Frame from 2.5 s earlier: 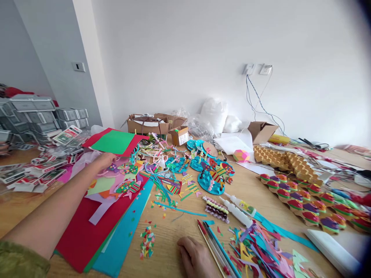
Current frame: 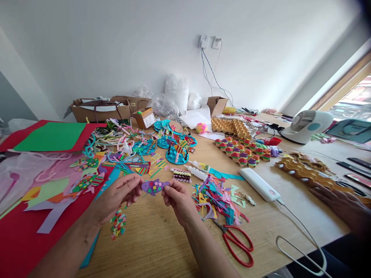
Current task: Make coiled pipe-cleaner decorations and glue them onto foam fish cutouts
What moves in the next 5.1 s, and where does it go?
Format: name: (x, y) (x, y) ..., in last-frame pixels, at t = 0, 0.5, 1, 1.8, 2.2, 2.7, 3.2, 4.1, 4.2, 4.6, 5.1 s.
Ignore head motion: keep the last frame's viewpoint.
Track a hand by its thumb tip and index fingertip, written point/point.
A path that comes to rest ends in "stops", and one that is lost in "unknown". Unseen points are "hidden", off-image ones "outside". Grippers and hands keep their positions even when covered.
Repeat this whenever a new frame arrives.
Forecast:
purple dotted foam fish: (154, 187) (154, 189) (153, 191) (152, 204) (147, 212) (145, 217) stops
left hand: (142, 179)/(144, 187) (149, 186)/(145, 190) (144, 190)/(147, 190) (147, 195)/(149, 193) (144, 200)/(147, 201) (141, 204)/(145, 207) (141, 206)/(144, 208) (141, 207)/(143, 208) (141, 207)/(142, 208) stops
right hand: (164, 186)/(165, 191) (162, 188)/(164, 191) (162, 195)/(163, 197) (162, 214)/(156, 217) (154, 222)/(148, 226) (152, 229)/(148, 234) (151, 230)/(148, 235) (149, 232)/(148, 237) (148, 232)/(147, 237) (148, 234)/(145, 235) (148, 231)/(144, 235)

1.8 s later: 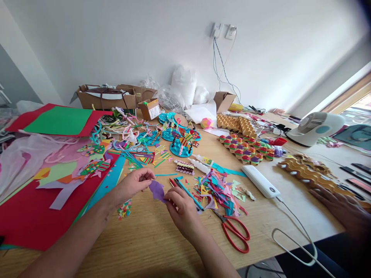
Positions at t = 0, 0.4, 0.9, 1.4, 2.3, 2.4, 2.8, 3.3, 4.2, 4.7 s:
purple dotted foam fish: (158, 191) (152, 197) (149, 202) (149, 204) (149, 204) (149, 204) (148, 204) (148, 203) (103, 180) (77, 167)
left hand: (153, 182)/(155, 180) (149, 186)/(152, 188) (146, 190)/(150, 193) (146, 192)/(149, 194) (145, 193)/(147, 194) (145, 193)/(147, 194) (146, 192)/(147, 193) (145, 190)/(147, 191) (74, 152)/(82, 150) unknown
right hand: (167, 200)/(161, 202) (159, 207)/(153, 210) (156, 213)/(152, 217) (154, 214)/(151, 218) (152, 215)/(151, 220) (152, 216)/(151, 220) (152, 217)/(149, 218) (152, 215)/(148, 218) (155, 217)/(151, 221) (157, 220)/(153, 222)

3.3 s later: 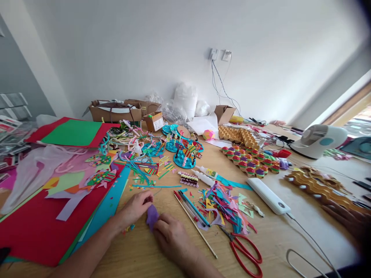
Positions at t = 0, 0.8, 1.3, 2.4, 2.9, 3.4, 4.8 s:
purple dotted foam fish: (152, 216) (109, 191) (85, 176) stops
pale green dotted foam fish: (94, 159) hidden hidden hidden (94, 156) hidden (159, 183)
left hand: (149, 202)/(151, 203) (84, 162)/(91, 160) unknown
right hand: (156, 229)/(153, 233) (159, 232)/(155, 237) (161, 235)/(157, 238) (162, 234)/(158, 236) unknown

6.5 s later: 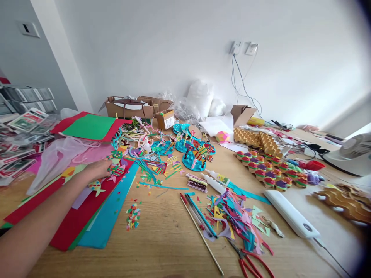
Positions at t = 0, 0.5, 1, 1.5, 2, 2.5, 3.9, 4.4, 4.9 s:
dark green dotted foam fish: hidden (110, 169) (128, 176) (157, 187) (163, 191) (168, 195) (159, 219) stops
orange dotted foam fish: hidden hidden (105, 172) (105, 172) (105, 172) (105, 172) (105, 172) (107, 169) (99, 164)

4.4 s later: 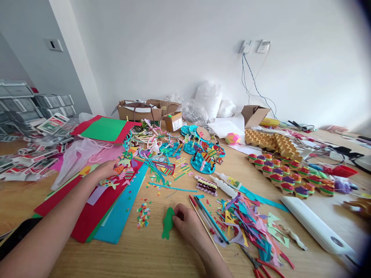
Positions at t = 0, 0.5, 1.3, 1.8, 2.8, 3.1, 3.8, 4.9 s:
dark green dotted foam fish: (168, 222) (168, 222) (167, 223) (167, 224) (169, 205) (169, 211) (165, 215) (164, 225)
orange dotted foam fish: (119, 168) (113, 163) (112, 170) (119, 172) stops
left hand: (118, 174)/(117, 170) (116, 161)/(113, 165) (120, 165)/(119, 166) (117, 165)/(117, 162) (163, 201)/(168, 207) (165, 207)/(170, 213) (163, 212)/(166, 212) (160, 217)/(171, 212)
right hand: (177, 219)/(173, 219) (176, 218)/(173, 219) (177, 219)/(173, 219) (176, 218)/(173, 219) (177, 211)/(180, 200) (177, 213)/(172, 209) (175, 213)/(174, 207) (237, 186)/(234, 181)

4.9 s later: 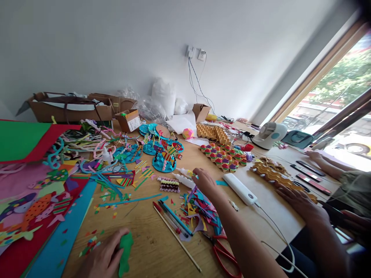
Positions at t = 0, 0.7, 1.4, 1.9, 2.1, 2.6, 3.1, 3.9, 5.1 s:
glue bottle with yellow label: (188, 173) (198, 168) (174, 211) (160, 215) (154, 219) (140, 227) (132, 236) (127, 243) (132, 239)
left hand: (118, 247)/(132, 233) (120, 247)/(132, 237) (122, 250)/(130, 243) (117, 257)/(125, 258) (115, 267)/(128, 262) (113, 270)/(130, 260) (114, 270)/(132, 261) stops
right hand: (194, 178)/(192, 174) (201, 174)/(199, 169) (185, 206)/(184, 205) (163, 218)/(166, 206) (154, 220)/(157, 211) (133, 237)/(141, 226) (125, 245)/(135, 236) (120, 256)/(126, 241) (123, 248)/(134, 238)

